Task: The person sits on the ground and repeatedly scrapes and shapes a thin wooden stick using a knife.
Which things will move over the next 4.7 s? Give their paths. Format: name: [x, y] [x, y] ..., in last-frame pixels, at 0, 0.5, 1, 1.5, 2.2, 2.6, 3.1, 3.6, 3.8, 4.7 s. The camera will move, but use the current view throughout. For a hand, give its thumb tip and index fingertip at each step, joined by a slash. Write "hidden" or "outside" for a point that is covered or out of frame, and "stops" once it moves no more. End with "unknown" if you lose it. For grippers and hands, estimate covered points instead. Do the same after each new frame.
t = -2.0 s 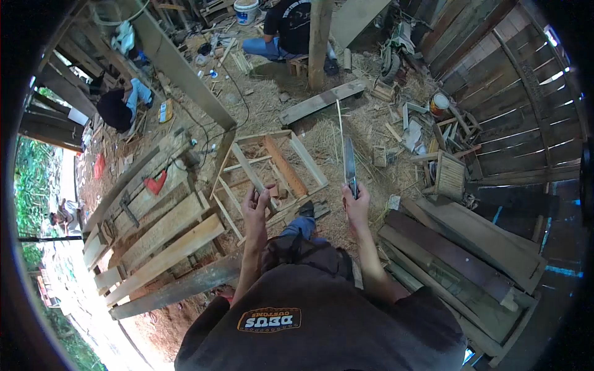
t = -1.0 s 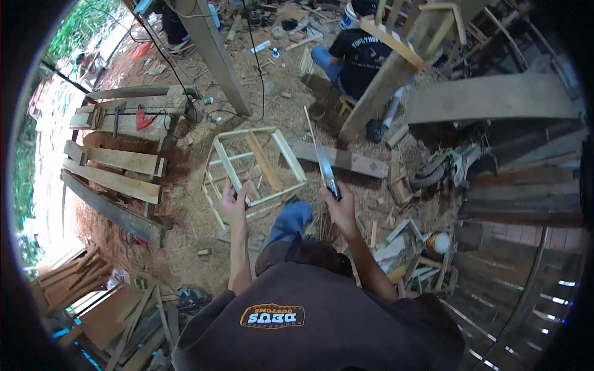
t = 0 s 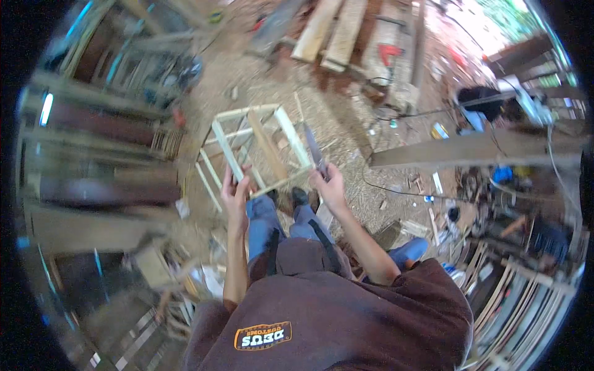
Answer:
wooden cage frame: [255, 156] [204, 198] [210, 196] [224, 197] stops
steel knife with dark handle: [316, 154] [256, 170] [230, 171] [238, 178] [238, 188] [241, 202] [243, 217] [246, 239] [255, 234] [248, 223]
thin wooden stick: [305, 133] [239, 160] [216, 165] [228, 176] [228, 191] [231, 209] [229, 220] [234, 230] [242, 223] [237, 211]
left hand: [247, 177]/[235, 161] [205, 222]/[194, 219] [216, 215]/[212, 213] [228, 216]/[224, 216] [245, 211]/[240, 206] [248, 213]/[246, 209] [243, 231]/[243, 228] [247, 238]/[246, 235] [256, 233]/[255, 230] [250, 221]/[249, 217]
right hand: [312, 171]/[314, 167] [259, 182]/[264, 182] [236, 178]/[237, 176] [244, 184]/[245, 184] [246, 196]/[245, 198] [250, 209]/[249, 211] [249, 219]/[247, 217] [252, 233]/[247, 230] [259, 229]/[255, 225] [254, 214]/[248, 214]

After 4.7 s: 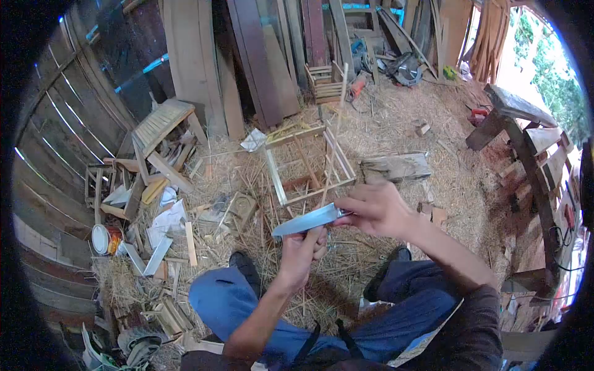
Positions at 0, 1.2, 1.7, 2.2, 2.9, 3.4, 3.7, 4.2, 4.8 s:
steel knife with dark handle: [314, 219] [332, 183] [323, 204] [333, 198] [316, 215] [316, 225] [318, 213] [318, 211] [354, 161]
thin wooden stick: [329, 174] [331, 207] [316, 211] [311, 205] [327, 216] [313, 206] [320, 210] [316, 197] [331, 207]
left hand: [320, 223]/[325, 217] [323, 233]/[332, 231] [316, 232]/[324, 229] [309, 229]/[314, 234] [313, 237]/[312, 250] [306, 235]/[310, 246] [314, 238]/[313, 248] [313, 232]/[312, 243] [314, 242]/[310, 254]
right hand: [348, 223]/[342, 204] [358, 199]/[360, 184] [355, 202]/[357, 193] [355, 207]/[363, 198] [346, 208]/[353, 201] [346, 211]/[350, 205] [347, 210]/[355, 203] [347, 202]/[354, 189] [364, 185]/[373, 177]

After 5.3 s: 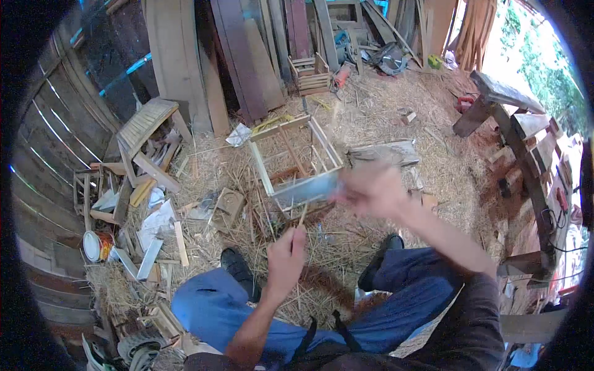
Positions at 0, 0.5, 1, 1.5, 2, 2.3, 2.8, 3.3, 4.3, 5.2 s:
steel knife with dark handle: [314, 190] [351, 147] [348, 135] [359, 121] [332, 161] [371, 120] [299, 218] [299, 234] [308, 212] [318, 178]
thin wooden stick: [305, 209] [322, 194] [300, 197] [321, 198] [317, 208] [295, 198] [299, 202] [306, 207] [315, 215] [290, 207]
left hand: [302, 227]/[299, 242] [307, 233]/[303, 248] [297, 226]/[297, 241] [312, 228]/[307, 235] [313, 227]/[318, 225] [294, 222]/[298, 221] [294, 223]/[300, 220] [304, 234]/[313, 234] [308, 231]/[313, 242] [286, 220]/[291, 242]
right hand: [342, 191]/[350, 178] [365, 168]/[367, 159] [362, 148]/[370, 148] [354, 150]/[351, 157] [325, 186]/[327, 192] [355, 143]/[356, 157] [318, 220]/[324, 207] [319, 235]/[329, 216] [335, 204]/[349, 191] [334, 190]/[348, 182]

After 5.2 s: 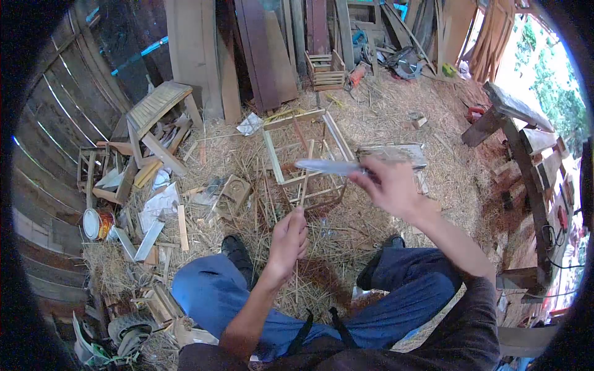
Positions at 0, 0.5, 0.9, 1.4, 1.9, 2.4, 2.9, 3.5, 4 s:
steel knife with dark handle: [334, 168] [300, 210] [286, 212] [262, 232] [304, 244] [301, 234] [299, 272] [302, 256] [312, 247]
thin wooden stick: [303, 195] [310, 189] [295, 194] [265, 245] [287, 262] [299, 273] [304, 267] [305, 268] [301, 272]
left hand: [299, 207]/[302, 229] [307, 207]/[309, 220] [292, 210]/[300, 219] [263, 240]/[272, 245] [286, 268]/[293, 274] [296, 276]/[301, 284] [297, 279]/[301, 286] [303, 278]/[307, 284] [300, 280]/[303, 288]
right hand: [350, 181]/[362, 175] [320, 211]/[334, 195] [306, 213]/[316, 198] [284, 240]/[298, 223] [322, 258]/[334, 247] [316, 251]/[327, 242] [323, 270]/[331, 259] [323, 264]/[334, 258] [328, 261]/[338, 251]

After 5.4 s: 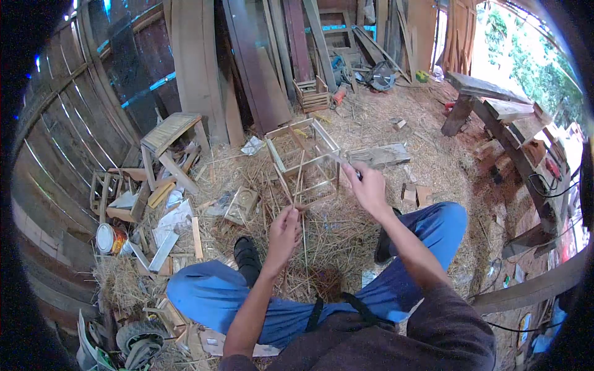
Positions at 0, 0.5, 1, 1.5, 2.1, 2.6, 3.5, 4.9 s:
steel knife with dark handle: [340, 160] [297, 213] [317, 182] [323, 173] [298, 208] [310, 194] [298, 215] [307, 199]
left hand: [294, 210]/[303, 215] [300, 215]/[304, 216] [301, 213]/[304, 220] [294, 217]/[299, 227] [297, 217]/[300, 216] [300, 216]/[304, 218] [298, 218]/[300, 230] [293, 213]/[295, 225]
right hand: [344, 170]/[349, 173] [313, 215]/[317, 208] [328, 192]/[335, 183] [336, 179]/[347, 176] [312, 214]/[318, 205] [321, 200]/[329, 191] stops

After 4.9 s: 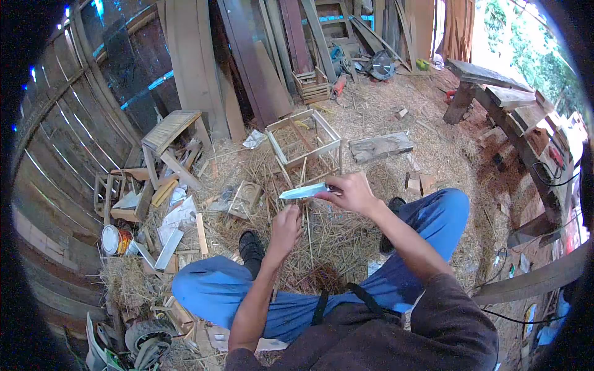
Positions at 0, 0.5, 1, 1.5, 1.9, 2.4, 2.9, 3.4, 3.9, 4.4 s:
steel knife with dark handle: [309, 191] [299, 211] [304, 194] [327, 163] [346, 141] [300, 207] [301, 217] [342, 150] [302, 213] [329, 165]
thin wooden stick: [298, 203] [304, 206] [297, 204] [304, 204] [303, 205] [302, 203] [307, 207] [300, 206] [310, 200] [301, 202]
left hand: [295, 205]/[298, 217] [301, 212]/[305, 223] [298, 209]/[305, 215] [304, 212]/[308, 218] [304, 213]/[308, 218] [301, 212]/[308, 212] [307, 217]/[312, 215] [307, 214]/[313, 214] [308, 215]/[312, 221] [301, 210]/[309, 218]
right hand: [320, 194]/[329, 186] [317, 209]/[325, 200] [321, 197]/[331, 190] [333, 174]/[345, 171] [348, 156]/[357, 157] [312, 213]/[319, 203] [315, 220]/[321, 207] [348, 160]/[354, 162] [315, 215]/[326, 204] [344, 172]/[351, 170]

